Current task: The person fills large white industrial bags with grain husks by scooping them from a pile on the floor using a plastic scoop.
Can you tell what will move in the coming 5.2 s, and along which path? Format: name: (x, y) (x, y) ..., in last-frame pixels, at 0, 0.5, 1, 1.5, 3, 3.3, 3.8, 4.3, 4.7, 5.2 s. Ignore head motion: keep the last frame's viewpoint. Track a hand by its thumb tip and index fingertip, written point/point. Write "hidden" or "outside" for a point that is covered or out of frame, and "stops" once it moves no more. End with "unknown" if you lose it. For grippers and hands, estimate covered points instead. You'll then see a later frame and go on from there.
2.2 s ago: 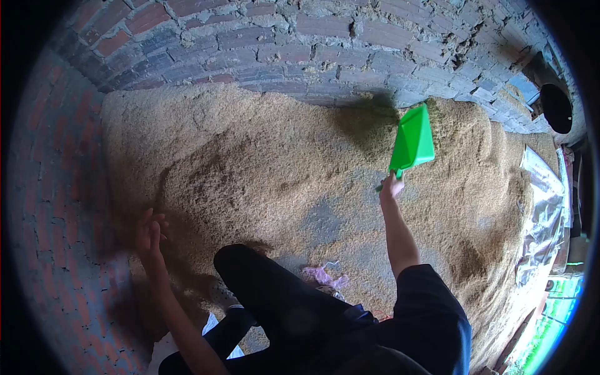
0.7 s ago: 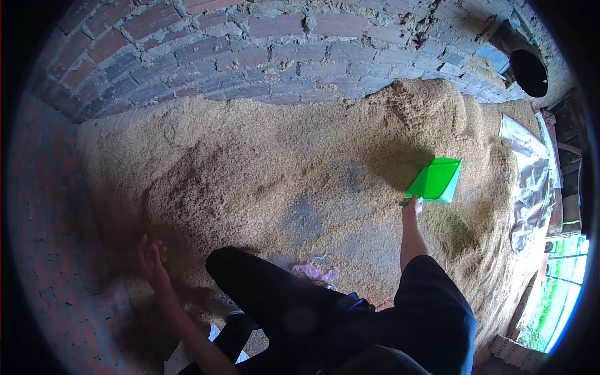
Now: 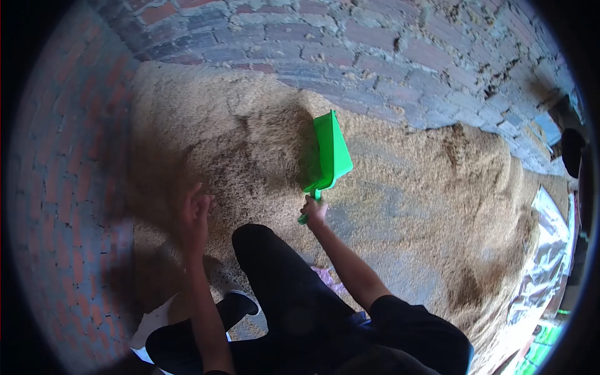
green plastic scoop: (327, 157) (319, 141) (316, 135) (351, 139) (277, 204) (262, 212) (228, 226) (159, 311) (166, 241) (352, 139)
white woven sack printed 5529F: (164, 330) (164, 330) (164, 330) (164, 330) (164, 330) (164, 330) (170, 365) outside outside (170, 357)
left hand: (204, 195)/(198, 185) (171, 187)/(166, 179) (124, 187)/(121, 180) (135, 245)/(130, 232) (140, 256)/(138, 247) (131, 270)/(128, 261) (171, 329)/(162, 319) (181, 338)/(177, 332) (181, 346)/(180, 343) (186, 342)/(184, 340)
right hand: (306, 197)/(310, 194) (340, 180)/(343, 164) (323, 178)/(323, 174) (339, 178)/(340, 177) (281, 203)/(280, 210) (263, 219)/(264, 220) (241, 235)/(241, 234) (190, 315)/(182, 306) (201, 250)/(194, 235) (342, 165)/(353, 161)

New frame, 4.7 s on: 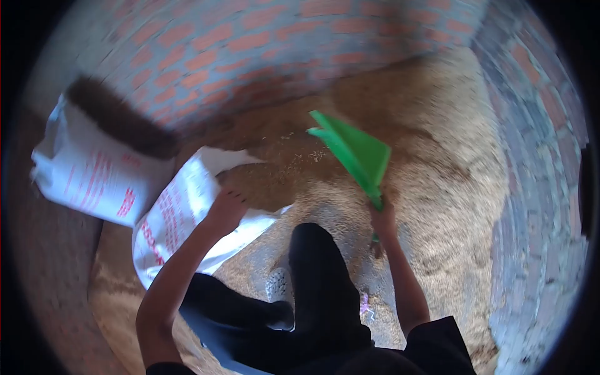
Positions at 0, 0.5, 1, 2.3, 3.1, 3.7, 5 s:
green plastic scoop: (358, 156) (481, 282) (475, 285) (430, 233) (372, 195) (286, 183) (422, 164)
white woven sack printed 5529F: (192, 216) (225, 210) (230, 214) (205, 216) (201, 218) (185, 223) (195, 223)
left hand: (240, 211)/(242, 208) (254, 219)/(256, 217) (254, 221)/(255, 218) (258, 233)/(261, 236) (268, 251)/(266, 245) (242, 233)/(241, 233) (234, 196)/(228, 181)
right hand: (369, 201)/(379, 187) (461, 283)/(464, 289) (450, 284)/(451, 287) (396, 250)/(398, 250) (348, 223)/(351, 225) (287, 225)/(289, 223) (403, 199)/(404, 199)

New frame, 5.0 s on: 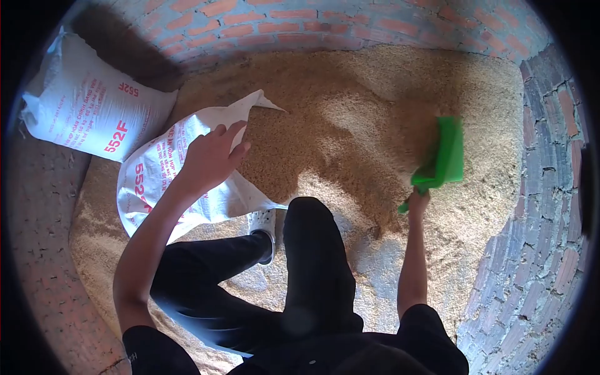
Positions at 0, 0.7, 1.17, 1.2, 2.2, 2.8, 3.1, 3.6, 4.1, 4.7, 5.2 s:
green plastic scoop: (444, 157) (278, 138) (273, 121) (285, 116) (357, 124) (319, 176) (284, 172) (238, 153) (470, 274) (456, 234) (339, 179)
white woven sack printed 5529F: (192, 173) (181, 179) (179, 190) (179, 190) (184, 198) (182, 201) (175, 200) (176, 205) (189, 197) (192, 196) (183, 202)
left hand: (247, 145)/(241, 125) (238, 142)/(218, 122) (216, 149)/(199, 142) (217, 149)/(199, 143) (232, 142)/(216, 132) (256, 153)/(254, 146) (252, 145)/(252, 137) (205, 139)/(201, 133) (231, 133)/(236, 128) (229, 129)/(233, 124) (235, 142)/(241, 137)
right hand: (416, 186)/(417, 185) (270, 194)/(273, 192) (312, 170)/(312, 143) (322, 167)/(323, 138) (354, 169)/(355, 165) (296, 209)/(298, 210) (271, 210)/(274, 211) (264, 196)/(265, 177) (440, 281)/(441, 280) (431, 229)/(436, 230) (320, 217)/(322, 214)

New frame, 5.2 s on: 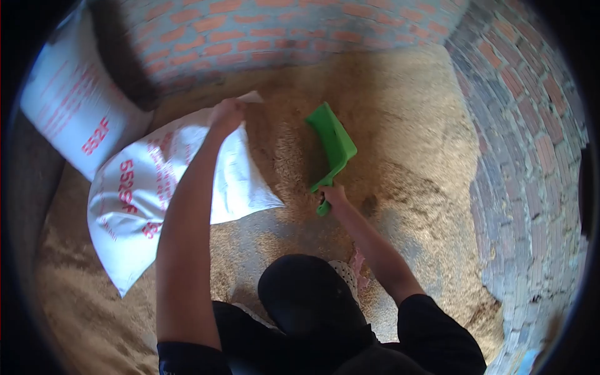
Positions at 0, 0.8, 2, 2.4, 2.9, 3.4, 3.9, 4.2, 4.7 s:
green plastic scoop: (331, 145) (264, 132) (421, 136) (319, 135) (291, 131) (262, 125) (251, 119) (230, 116) (242, 126)
white woven sack printed 5529F: (176, 183) (153, 194) (189, 177) (189, 177) (177, 182) (164, 194) (155, 202) (152, 201) (148, 203)
left hand: (241, 108)/(243, 107) (230, 109)/(218, 104) (238, 101)/(229, 92) (260, 103)/(258, 97) (258, 121)/(255, 106) (228, 129)/(217, 113) (155, 112)/(150, 99) (113, 133)/(107, 125) (108, 150)/(101, 143)
right hand: (321, 187)/(321, 186) (252, 193)/(253, 185) (409, 163)/(412, 164) (306, 171)/(307, 173) (270, 179)/(273, 176) (244, 180)/(247, 180) (250, 179)/(258, 171) (243, 175)/(251, 166) (266, 164)/(266, 146)

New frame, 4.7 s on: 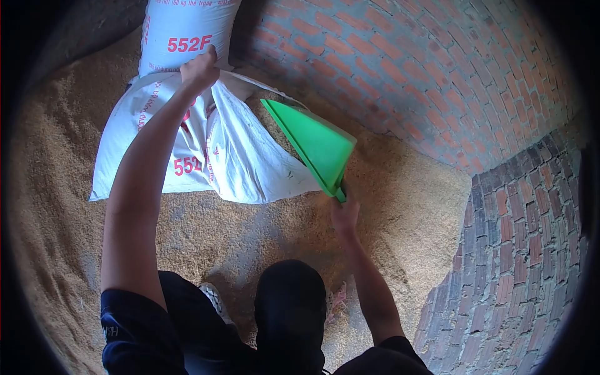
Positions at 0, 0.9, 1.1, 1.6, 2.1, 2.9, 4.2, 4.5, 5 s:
green plastic scoop: (316, 146) (365, 209) stops
white woven sack printed 5529F: (204, 142) (217, 143) (221, 142) (220, 140) (228, 135) outside hidden hidden hidden
left hand: (212, 67)/(211, 54) (211, 72)/(211, 56) (214, 71)/(211, 56) (213, 72)/(210, 58) (218, 69)/(216, 69) unknown
right hand: (336, 192)/(342, 179) (363, 214)/(364, 222) (366, 200)/(365, 210) (332, 184)/(321, 187) (327, 185)/(321, 185) outside unknown

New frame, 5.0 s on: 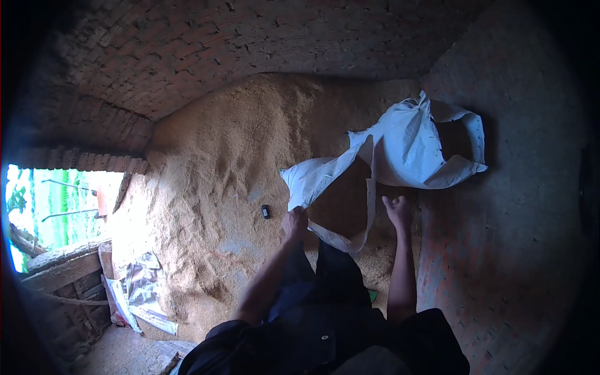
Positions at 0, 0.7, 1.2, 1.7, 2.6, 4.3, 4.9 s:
white woven sack printed 5529F: (333, 192) (356, 205) (371, 205) (384, 224) (377, 222) (364, 232) (366, 239)
left hand: (303, 210)/(301, 214) (289, 193)/(289, 194) (327, 164)/(323, 165) (339, 173)/(337, 173) (344, 182)/(340, 185) (318, 201)/(319, 201) (328, 190)/(321, 195)
right hand: (380, 203)/(392, 205) (407, 237)/(401, 240) (414, 247)/(411, 249) (432, 267)/(427, 263) (417, 256)/(419, 254) (402, 268)/(397, 269) (399, 282)/(398, 284)

